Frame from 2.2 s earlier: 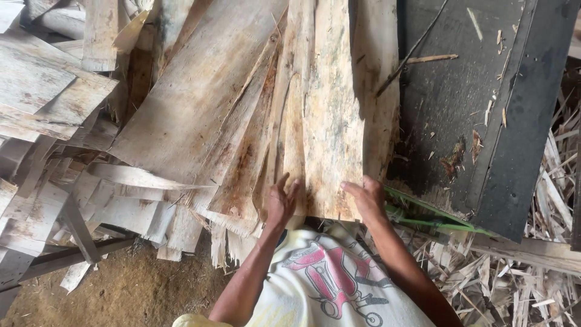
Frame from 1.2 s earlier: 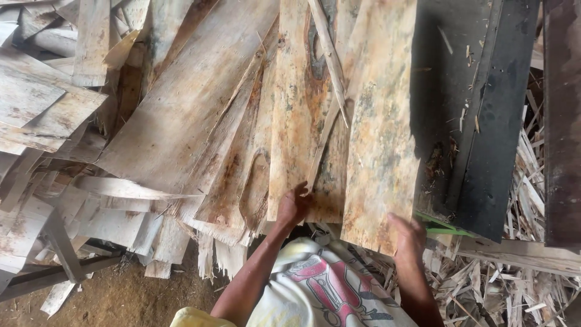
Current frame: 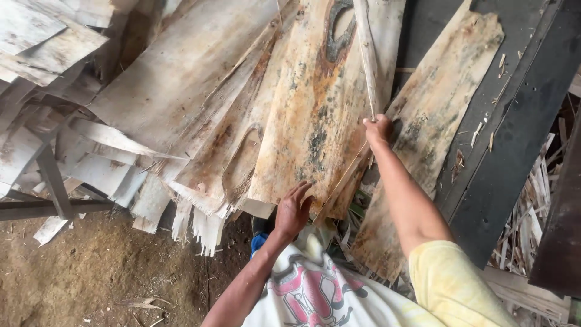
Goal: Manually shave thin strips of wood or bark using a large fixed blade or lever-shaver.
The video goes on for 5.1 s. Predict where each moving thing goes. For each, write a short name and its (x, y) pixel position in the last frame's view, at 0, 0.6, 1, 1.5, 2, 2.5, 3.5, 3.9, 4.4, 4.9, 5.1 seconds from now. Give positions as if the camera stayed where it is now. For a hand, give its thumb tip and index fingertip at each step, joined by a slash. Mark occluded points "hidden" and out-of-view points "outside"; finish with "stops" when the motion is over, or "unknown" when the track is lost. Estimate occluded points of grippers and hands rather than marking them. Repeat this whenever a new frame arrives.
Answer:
pale tapered veneer strip: (366, 45) (328, 126) (330, 146) (339, 137) (392, 242) (412, 252) (266, 135) (381, 170) (434, 205) (461, 213) (461, 209)
green lever blade with handle: (563, 218) (563, 218) (563, 218) (563, 218) (563, 218) (563, 218) (538, 256) (553, 264) (541, 263) (532, 259) (553, 266)
left hand: (311, 199)/(310, 183) (325, 158)/(320, 150) (343, 222)/(342, 223) (343, 207)/(351, 210) (372, 187)/(388, 188) (381, 204)/(375, 197) (270, 153)/(269, 155) (369, 174)/(367, 175) (422, 210)/(418, 208) (432, 220)/(427, 211) (437, 222)/(431, 219)
right hand: (363, 118)/(373, 114) (336, 295)/(333, 291) (393, 294)/(398, 273) (368, 238)/(370, 232) outside outside outside outside outside outside outside

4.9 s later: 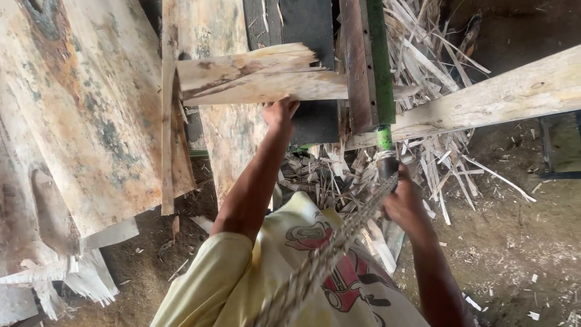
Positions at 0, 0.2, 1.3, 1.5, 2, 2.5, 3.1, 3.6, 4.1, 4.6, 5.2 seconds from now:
pale tapered veneer strip: (272, 77) (266, 75) (289, 64) (290, 63) (270, 46) (300, 62) (292, 47) (299, 74) (307, 77) (311, 60) (296, 64)
green lever blade with handle: (368, 64) (378, 58) (372, 55) (377, 49) (345, 47) (371, 55) (350, 57) (368, 64) (367, 61) (349, 66) (353, 68)
left hand: (288, 95)/(281, 91) (292, 94)/(288, 94) (278, 77)/(268, 77) (278, 74)/(268, 73) (277, 71)/(266, 68) (276, 67)/(267, 67) (275, 56)/(269, 68) (275, 63)/(268, 61) (288, 92)/(278, 68) (298, 74)/(288, 54) (284, 84)/(273, 69)
right hand: (375, 188)/(391, 161) (391, 185)/(401, 161) (381, 189)/(393, 160) (392, 180)/(397, 164) (360, 180)/(365, 158) (380, 191)/(392, 165) (352, 182)/(358, 169) (370, 188)/(381, 174) (380, 193)/(388, 166) (359, 181)/(366, 164) (363, 193)/(367, 173)

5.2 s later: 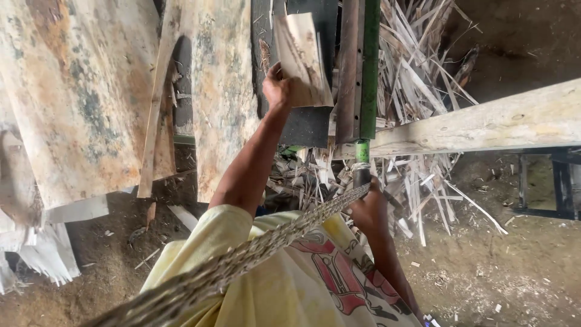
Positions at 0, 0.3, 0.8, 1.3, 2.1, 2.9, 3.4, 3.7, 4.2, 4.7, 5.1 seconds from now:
forked wood veneer sheet: (221, 55) (221, 55) (221, 55) (221, 55) (221, 55) (229, 44) (288, 35) (299, 58) (311, 31) (320, 15) (320, 20)
pale tapered veneer strip: (304, 62) (292, 89) (287, 182) (201, 175) hidden hidden hidden hidden hidden hidden hidden
green lever blade with handle: (360, 73) (359, 73) (385, 26) (385, 26) (385, 26) (385, 26) (385, 26) (385, 26) (374, 51) (369, 52) (364, 58)
left hand: (290, 80)/(280, 64) (282, 105)/(274, 92) (276, 181)/(276, 167) (172, 165)/(173, 165) (58, 139)/(76, 130) (213, 148)/(198, 126) (262, 140)/(254, 118) (287, 170)/(287, 157) (311, 138)/(305, 128) (316, 127)/(308, 111) (320, 119)/(317, 105)
right hand: (356, 197)/(362, 177) (353, 196)/(359, 179) (307, 200)/(306, 196) (320, 172)/(320, 172) (269, 196)/(275, 193) (252, 178)/(262, 167) (305, 191)/(304, 184) (320, 185)/(339, 175) (387, 199)/(377, 179) (353, 194)/(370, 172) (353, 193)/(371, 169)

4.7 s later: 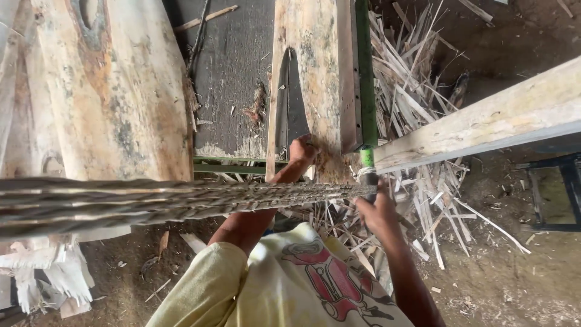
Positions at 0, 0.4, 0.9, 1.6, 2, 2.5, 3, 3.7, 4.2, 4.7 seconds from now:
forked wood veneer sheet: (316, 55) (317, 58) (321, 58) (320, 66) (317, 73) (316, 80) (307, 98) (307, 117) (312, 127) (311, 133)
green lever blade with handle: (359, 77) (355, 82) (358, 85) (355, 90) (356, 89) (348, 97) (365, 106) (368, 124) stops
orange-stained veneer offcut: hidden hidden hidden hidden hidden hidden (337, 170) (326, 177) (331, 167) (335, 159)
left hand: (320, 147)/(311, 134) (323, 140)/(319, 127) (322, 136)/(318, 123) (313, 137)/(309, 114) (308, 139)/(303, 116) (312, 132)/(305, 115) (302, 172)/(301, 161) (302, 197)/(299, 187) (300, 210)/(303, 197) (310, 205)/(314, 195)
right hand: (357, 199)/(371, 178) (358, 200)/(372, 178) (357, 200)/(372, 181) (360, 204)/(375, 180) (367, 199)/(378, 182) (352, 202)/(362, 181) (372, 204)/(368, 189) (326, 202)/(320, 199) (327, 211)/(320, 207) (324, 219)/(322, 219)

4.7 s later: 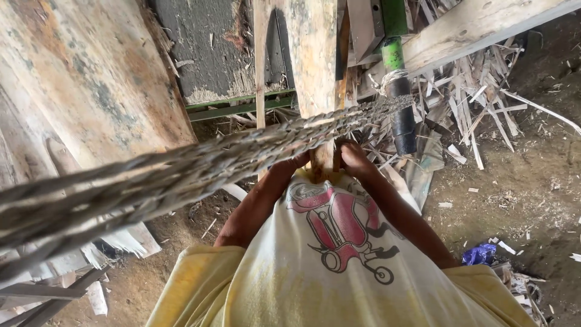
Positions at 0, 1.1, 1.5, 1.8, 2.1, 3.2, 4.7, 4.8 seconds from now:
forked wood veneer sheet: (311, 50) (294, 30) outside outside outside outside (121, 65) (107, 57)
orange-stained veneer offcut: (343, 77) (382, 90) (469, 2) outside outside stops
left hand: (319, 136)/(322, 124) (301, 120)/(315, 121) (291, 124)/(274, 105) (295, 121)/(284, 107) (286, 111)/(298, 105) (203, 119)/(223, 106) (127, 231)/(141, 208) (161, 178)/(167, 164)
right hand: (337, 148)/(335, 149) (363, 133)/(363, 127) (438, 120)/(439, 115) outside outside (284, 133)/(270, 127) (193, 43)/(190, 46) (183, 35)/(179, 39)

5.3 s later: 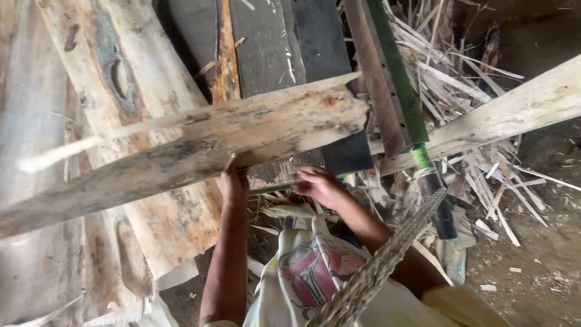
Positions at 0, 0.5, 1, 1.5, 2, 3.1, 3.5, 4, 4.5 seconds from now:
forked wood veneer sheet: (209, 145) (214, 104) (217, 84) (215, 82) (218, 85) (224, 81) stops
green lever blade with handle: (386, 77) (386, 71) (378, 77) (398, 43) (373, 64) (379, 65) (380, 64) (388, 75) (401, 68)
left hand: (232, 154)/(235, 151) (233, 112)/(228, 111) (235, 94)/(233, 96) (233, 93)/(228, 92) (234, 93)/(233, 93) (236, 90)/(239, 97) (428, 161)/(440, 159) (499, 185)/(456, 189) (502, 185)/(459, 196)
right hand: (304, 173)/(296, 167) (432, 184)/(421, 167) (408, 202)/(415, 171) (439, 189)/(444, 151) (399, 204)/(404, 193) (407, 204)/(418, 187) (414, 193)/(417, 191) (462, 184)/(462, 172) (432, 201)/(436, 184)

